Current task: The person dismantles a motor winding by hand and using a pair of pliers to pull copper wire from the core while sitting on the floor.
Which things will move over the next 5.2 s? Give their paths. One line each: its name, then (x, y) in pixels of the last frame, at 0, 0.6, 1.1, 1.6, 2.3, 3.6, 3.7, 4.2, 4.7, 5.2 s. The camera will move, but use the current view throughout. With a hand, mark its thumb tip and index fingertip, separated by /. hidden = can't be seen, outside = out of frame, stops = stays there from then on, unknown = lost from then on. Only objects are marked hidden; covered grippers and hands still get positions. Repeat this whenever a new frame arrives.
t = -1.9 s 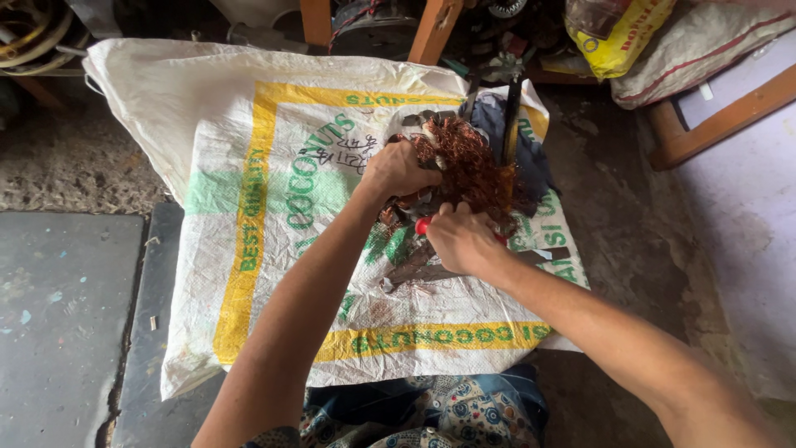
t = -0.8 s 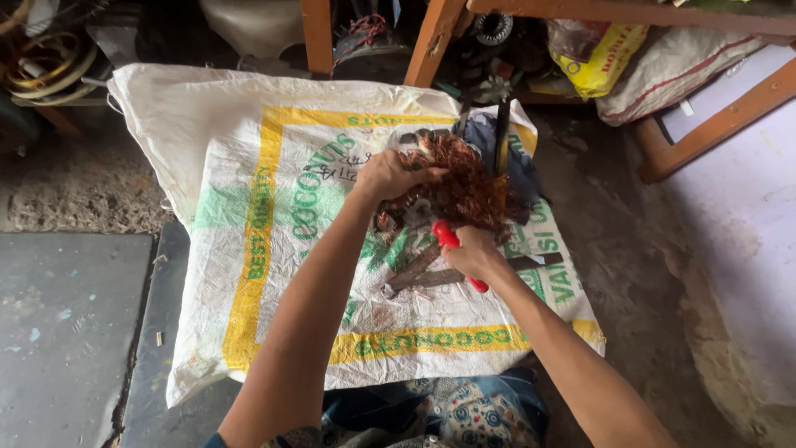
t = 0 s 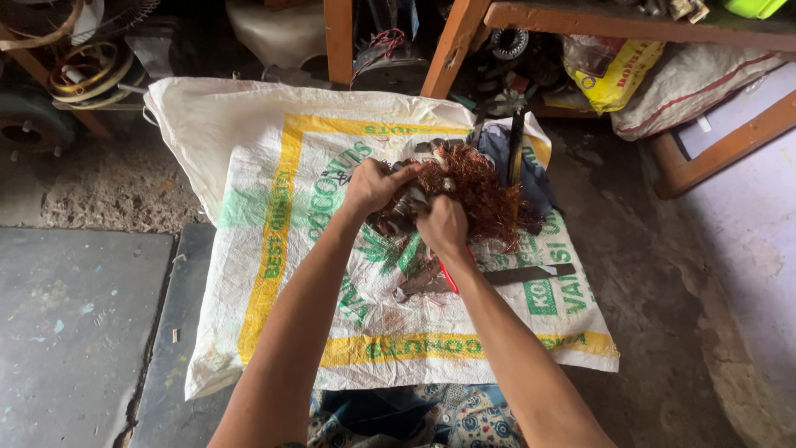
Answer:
ring-shaped motor core with copper winding: (396, 202) (393, 207) (392, 202) (395, 202) (399, 201) (393, 201) (395, 201) (405, 207) (408, 212) (404, 205)
left hand: (415, 167)/(395, 188) (411, 174)/(387, 195) (411, 169)/(394, 192) (400, 159)/(401, 172) (404, 153)/(393, 190) (404, 194)/(398, 154) (407, 196)/(407, 159) (418, 202)/(413, 183) (410, 201)/(406, 184) (407, 198)/(399, 190)
right hand: (421, 209)/(425, 218) (464, 193)/(474, 185) (396, 214)/(404, 201) (425, 190)/(429, 193) (425, 166)/(416, 158) (434, 230)/(432, 219) (440, 221)/(434, 218) (470, 186)/(471, 158) (460, 267)/(461, 260) (471, 267)/(465, 261)

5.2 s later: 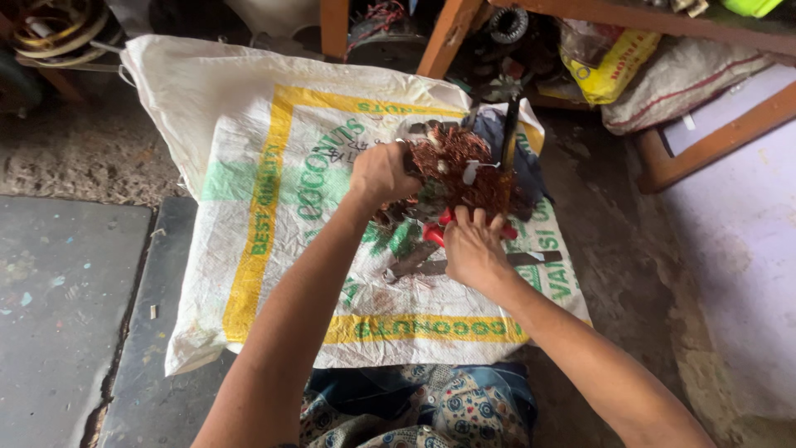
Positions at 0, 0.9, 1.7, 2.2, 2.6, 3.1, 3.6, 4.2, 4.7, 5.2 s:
ring-shaped motor core with copper winding: (400, 187) (399, 185) (401, 186) (397, 185) (393, 184) (385, 185) (372, 161) (403, 184) (408, 189) (407, 192)
red-handled pliers: (444, 228) (430, 200) (426, 207) (430, 210) (435, 211) (434, 208) (430, 197) (452, 191) (446, 186) (433, 197)
left hand: (405, 180)/(396, 171) (404, 179)/(396, 171) (413, 180)/(401, 173) (412, 177)/(403, 172) (410, 181)/(404, 174) (404, 176)/(411, 168) (375, 152)/(396, 138) (423, 177)/(417, 163) (427, 180)/(409, 174) (417, 178)/(411, 176)
right hand: (466, 252)/(460, 246) (449, 231)/(446, 208) (473, 222)/(458, 223) (470, 228)/(457, 226) (471, 234)/(458, 225) (465, 242)/(451, 230) (439, 235)/(427, 221) (479, 234)/(471, 221) (454, 237)/(448, 216) (464, 226)/(461, 220)

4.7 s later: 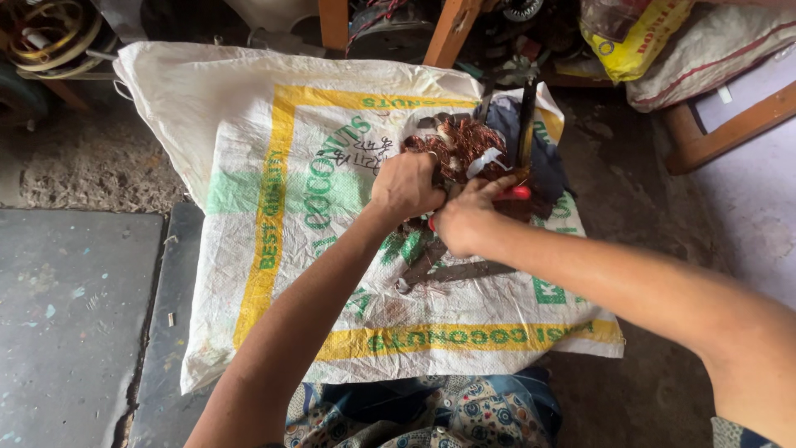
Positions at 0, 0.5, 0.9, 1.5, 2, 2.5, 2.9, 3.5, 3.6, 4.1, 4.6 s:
ring-shaped motor core with copper winding: (420, 197) (420, 199) (414, 198) (410, 201) (402, 195) (414, 194) (414, 195) (412, 195) (416, 198) (409, 195) (402, 192)
red-handled pliers: (463, 210) (449, 222) (449, 215) (454, 231) (466, 232) (475, 219) (455, 220) (448, 221) (449, 222) (450, 218) (461, 232)
left hand: (441, 186)/(420, 180) (429, 185)/(424, 182) (429, 185)/(422, 183) (433, 195)/(434, 182) (413, 184)/(428, 166) (429, 180)/(421, 175) (430, 183)/(421, 177) (436, 180)/(426, 174) (430, 184)/(421, 183) (425, 180)/(418, 182) (417, 190)/(420, 179)
right hand: (472, 250)/(464, 225) (483, 238)/(479, 229) (489, 223)/(480, 223) (495, 242)/(474, 228) (487, 246)/(470, 225) (511, 251)/(501, 235) (481, 236)/(481, 232) (485, 228)/(471, 225) (483, 231)/(471, 225) (496, 229)/(479, 220) (487, 249)/(476, 247)

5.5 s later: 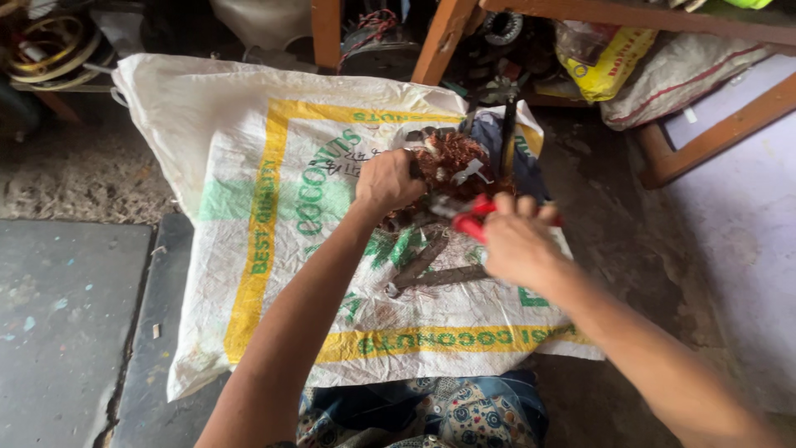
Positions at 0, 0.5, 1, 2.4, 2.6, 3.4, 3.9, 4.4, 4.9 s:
ring-shaped motor core with copper winding: (403, 195) (404, 197) (404, 197) (404, 197) (400, 198) (395, 196) (385, 198) (401, 198) (402, 199)
red-handled pliers: (475, 218) (441, 225) (441, 224) (440, 234) (438, 235) (444, 236) (439, 243) (445, 229) (438, 226)
left hand: (409, 181)/(399, 174) (412, 183)/(402, 174) (417, 184)/(405, 171) (412, 184)/(401, 166) (409, 189)/(400, 182) (412, 187)/(408, 181) (404, 197)/(410, 179) (416, 186)/(411, 165) (413, 183)/(407, 169)
right hand: (508, 255)/(498, 242) (457, 252)/(463, 248) (456, 247)/(461, 243) (446, 252)/(460, 242) (448, 254)/(461, 247) (452, 252)/(462, 256) (448, 264)/(449, 266) (469, 262)/(461, 244) (439, 249)/(451, 238)

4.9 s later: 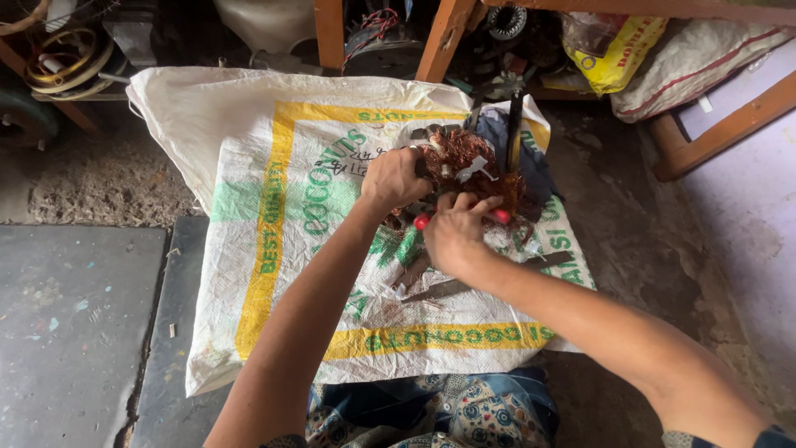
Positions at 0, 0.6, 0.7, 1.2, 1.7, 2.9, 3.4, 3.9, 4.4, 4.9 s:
ring-shaped motor core with copper winding: (409, 193) (403, 196) (407, 192) (406, 192) (405, 194) (389, 194) (404, 194) (392, 187) (384, 178) (402, 193)
red-handled pliers: (445, 219) (440, 231) (442, 233) (488, 225) (474, 222) (442, 233) (455, 229) (452, 223) (449, 219) (474, 227)
left hand: (420, 177)/(414, 164) (415, 182)/(416, 173) (414, 186)/(409, 163) (411, 176)/(409, 153) (416, 183)/(418, 168) (407, 190)/(404, 173) (421, 192)/(421, 170) (408, 174)/(414, 161) (380, 168)/(401, 153) (420, 184)/(428, 163)
right hand: (447, 242)/(459, 232) (446, 249)/(440, 246) (446, 257)/(445, 255) (501, 249)/(504, 252) (498, 267)/(499, 247) (455, 256)/(452, 253) (485, 251)/(481, 249) (473, 241)/(453, 229) (460, 231)/(457, 226) (507, 251)/(496, 234)

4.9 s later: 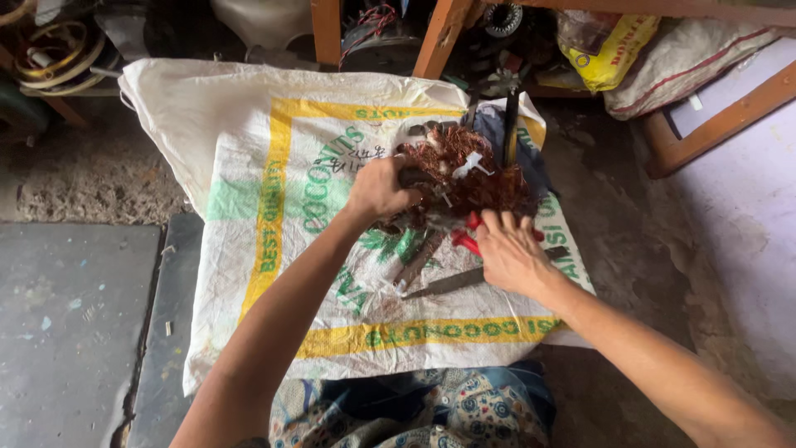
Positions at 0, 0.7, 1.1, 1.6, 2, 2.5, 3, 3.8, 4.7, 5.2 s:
ring-shaped motor core with copper winding: (398, 198) (413, 207) (413, 203) (412, 199) (399, 195) (409, 195) (404, 200) (404, 200) (410, 197) (412, 199)
red-handled pliers: (471, 233) (465, 226) (461, 226) (457, 238) (457, 237) (508, 224) (471, 224) (459, 228) (459, 219) (447, 232)
left hand: (417, 188)/(425, 167) (434, 196)/(428, 184) (432, 188)/(429, 181) (433, 198)/(430, 189) (409, 188)/(421, 173) (424, 180)/(427, 166) (416, 186)/(418, 175) (417, 191)/(414, 178) (427, 190)/(417, 172) (422, 189)/(421, 177)
right hand: (505, 257)/(493, 239) (484, 258)/(478, 225) (477, 247)/(475, 241) (483, 252)/(475, 250) (476, 255)/(474, 254) (525, 256)/(526, 241) (498, 255)/(497, 244) (484, 258)/(479, 249) (471, 241)/(473, 214) (482, 246)/(476, 244)

